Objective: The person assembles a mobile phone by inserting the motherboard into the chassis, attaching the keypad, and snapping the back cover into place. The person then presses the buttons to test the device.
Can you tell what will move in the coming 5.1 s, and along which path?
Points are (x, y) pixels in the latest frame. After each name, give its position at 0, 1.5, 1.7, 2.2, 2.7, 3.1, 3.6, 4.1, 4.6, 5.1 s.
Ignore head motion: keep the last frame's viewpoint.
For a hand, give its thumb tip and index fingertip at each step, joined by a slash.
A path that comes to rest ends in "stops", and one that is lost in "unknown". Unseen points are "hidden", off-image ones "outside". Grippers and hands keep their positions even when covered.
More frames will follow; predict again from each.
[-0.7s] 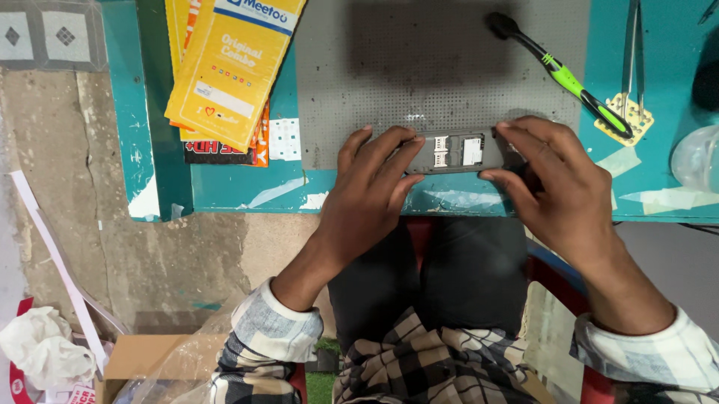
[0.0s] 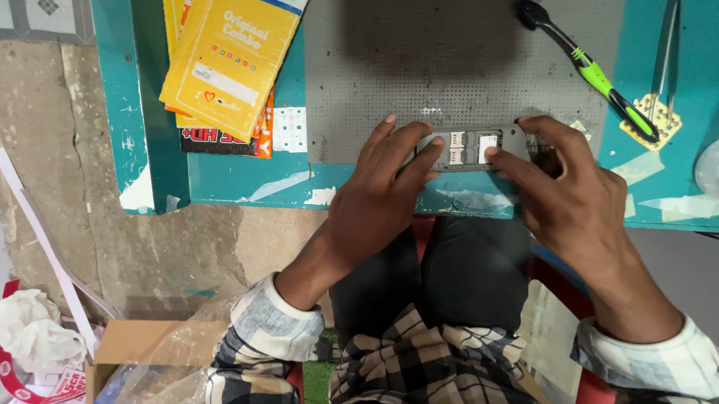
grey mobile phone chassis: (469, 148) (464, 148) (464, 147) (466, 143) (458, 130) (457, 127) (455, 123) (452, 118) (455, 122) (455, 132)
left hand: (435, 175)/(438, 140) (427, 175)/(437, 141) (428, 175)/(436, 141) (418, 173)/(435, 142) (420, 155)/(430, 129) (424, 152)/(430, 124) (420, 149)/(430, 122) (417, 139)/(423, 115) (417, 142)/(423, 109) (420, 152)/(425, 114)
right hand: (522, 183)/(496, 157) (530, 183)/(486, 157) (530, 180)/(487, 154) (486, 178)/(492, 144) (487, 157)/(478, 122) (483, 154)/(478, 115) (492, 158)/(473, 113) (475, 144)/(472, 108) (482, 146)/(492, 112) (481, 155)/(504, 114)

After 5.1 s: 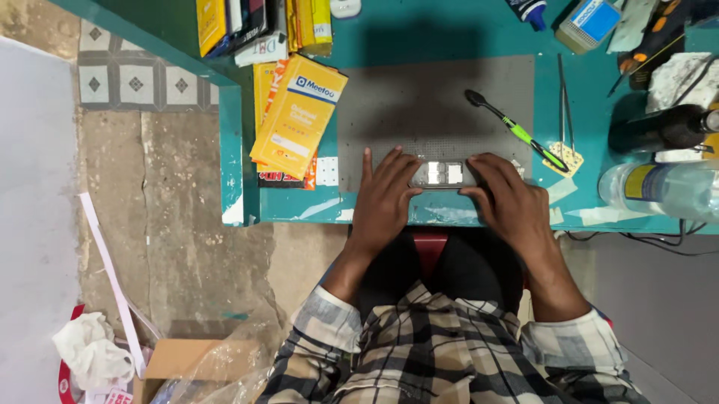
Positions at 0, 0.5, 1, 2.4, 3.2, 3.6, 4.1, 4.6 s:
long metal tweezers: (565, 103) (565, 103) (565, 103) (564, 106) (552, 176) (521, 189) (517, 195) (528, 195)
left hand: (417, 188)/(418, 161) (421, 186)/(419, 158) (421, 186)/(421, 160) (422, 190)/(423, 167) (425, 193)/(425, 170) (427, 196)/(428, 170) stops
right hand: (462, 189)/(475, 159) (464, 191)/(475, 156) (448, 192)/(461, 168) (523, 141)/(531, 130) (537, 173)/(554, 165) (505, 188)/(521, 177) (503, 193)/(520, 181) (512, 193)/(530, 181)

